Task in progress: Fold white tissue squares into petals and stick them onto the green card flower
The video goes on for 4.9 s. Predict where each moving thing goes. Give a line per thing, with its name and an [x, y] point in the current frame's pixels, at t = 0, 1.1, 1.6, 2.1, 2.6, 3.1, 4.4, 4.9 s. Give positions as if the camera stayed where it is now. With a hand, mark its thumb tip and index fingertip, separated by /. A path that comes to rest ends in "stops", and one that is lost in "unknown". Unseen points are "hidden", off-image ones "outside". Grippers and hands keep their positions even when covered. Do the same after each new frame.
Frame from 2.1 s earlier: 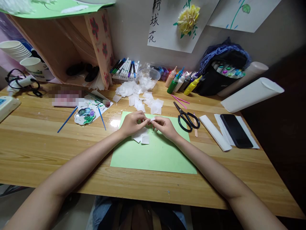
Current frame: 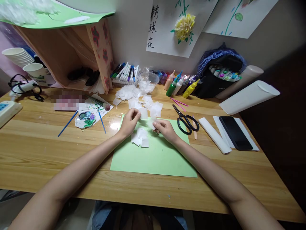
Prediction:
white tissue square: [145, 142] [144, 143] [150, 130] [149, 124] [150, 129] [151, 122] stops
thin white tissue layer: hidden hidden hidden hidden [144, 118] [140, 107] hidden hidden
left hand: [141, 113]/[139, 116] [128, 111]/[128, 105] [151, 126]/[148, 130] [148, 121]/[146, 125] [141, 113]/[140, 119] [147, 120]/[145, 119] [149, 124]/[149, 124] [149, 124]/[149, 124]
right hand: [152, 123]/[154, 131] [144, 144]/[146, 140] [150, 130]/[152, 127] [151, 128]/[152, 127] [151, 127]/[152, 128] [151, 122]/[155, 129] [151, 124]/[150, 131] [151, 124]/[148, 129]

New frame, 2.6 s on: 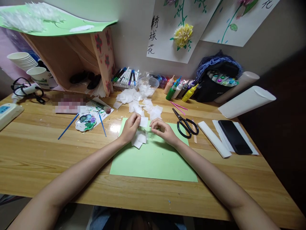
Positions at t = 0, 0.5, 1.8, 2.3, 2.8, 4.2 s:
white tissue square: [150, 133] [151, 125] [151, 128] stops
thin white tissue layer: [144, 121] [140, 111] hidden hidden hidden hidden
left hand: [141, 117]/[140, 122] [147, 123]/[146, 122] [149, 128]/[149, 128] stops

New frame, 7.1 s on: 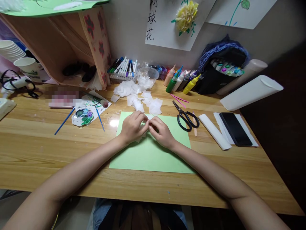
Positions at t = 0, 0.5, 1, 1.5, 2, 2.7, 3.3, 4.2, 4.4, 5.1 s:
left hand: [149, 121]/[147, 122] [150, 123]/[149, 121] [150, 123]/[148, 122] [149, 123]/[149, 123] [149, 123]/[149, 123] [141, 113]/[140, 114] [133, 108]/[134, 104] [148, 121]/[147, 122] [151, 123]/[148, 124] [148, 122]/[146, 123]
right hand: [149, 126]/[147, 128] [152, 121]/[156, 131] [151, 121]/[154, 131] [150, 122]/[152, 130] [150, 121]/[153, 130] [152, 123]/[153, 130] [155, 115]/[152, 112] [153, 117]/[155, 119] [151, 120]/[152, 122] [150, 121]/[152, 121]

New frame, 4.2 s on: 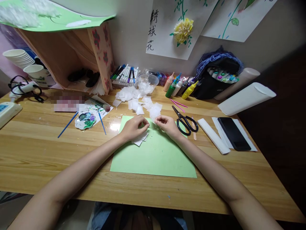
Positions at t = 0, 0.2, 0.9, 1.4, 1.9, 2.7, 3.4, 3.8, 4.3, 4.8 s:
white tissue square: [153, 125] [150, 122] [150, 122] [150, 122] [150, 123] [149, 124] [151, 127] [152, 126] [153, 114] hidden
left hand: [148, 125]/[147, 126] [151, 127]/[149, 128] [149, 126]/[147, 127] [149, 128]/[148, 127] [148, 127]/[145, 128] [149, 126]/[144, 128] [145, 128]/[142, 129] [145, 126]/[142, 128] [139, 114]/[140, 114] [134, 114]/[135, 111]
right hand: [153, 122]/[155, 123] [151, 124]/[153, 126] [151, 125]/[152, 125] [151, 124]/[153, 125] [151, 125]/[152, 127] [152, 127]/[152, 127] [157, 122]/[159, 122] [157, 120]/[159, 121] [159, 114]/[159, 112] [147, 136]/[146, 134]

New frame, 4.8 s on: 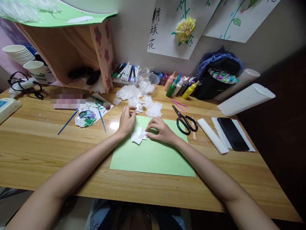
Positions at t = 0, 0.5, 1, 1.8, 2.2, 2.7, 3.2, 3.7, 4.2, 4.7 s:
white tissue square: [142, 133] [148, 124] [149, 121] [149, 122] [150, 122] [149, 122] [150, 122] [150, 121] [150, 123] [149, 121]
left hand: [134, 112]/[136, 110] [144, 119]/[146, 117] [148, 120]/[146, 123] [146, 123]/[146, 120] [149, 124]/[148, 123] [149, 123]/[149, 123] [151, 127]/[151, 122] [149, 121]/[147, 124] [150, 121]/[144, 126] [147, 121]/[145, 119]
right hand: [146, 135]/[146, 133] [151, 125]/[152, 126] [152, 123]/[150, 124] [151, 123]/[151, 125] [152, 122]/[149, 128] [151, 123]/[149, 127] [151, 123]/[151, 128] [152, 123]/[152, 119] [152, 122]/[154, 124] [152, 121]/[152, 125]

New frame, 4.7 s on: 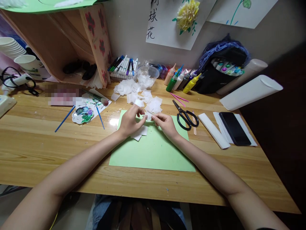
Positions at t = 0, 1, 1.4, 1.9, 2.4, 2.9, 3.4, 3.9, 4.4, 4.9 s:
left hand: [147, 116]/[144, 115] [148, 118]/[146, 121] [149, 119]/[147, 121] [149, 119]/[148, 120] [148, 116]/[145, 119] [143, 111]/[144, 116] [149, 119]/[150, 119] [148, 118]/[145, 121] stops
right hand: [151, 116]/[152, 121] [149, 121]/[148, 121] [149, 120]/[149, 121] [150, 120]/[149, 120] [150, 120]/[151, 115] [149, 119]/[150, 122] [151, 117]/[151, 123] [148, 121]/[149, 119] [150, 119]/[153, 122] [150, 119]/[150, 120]

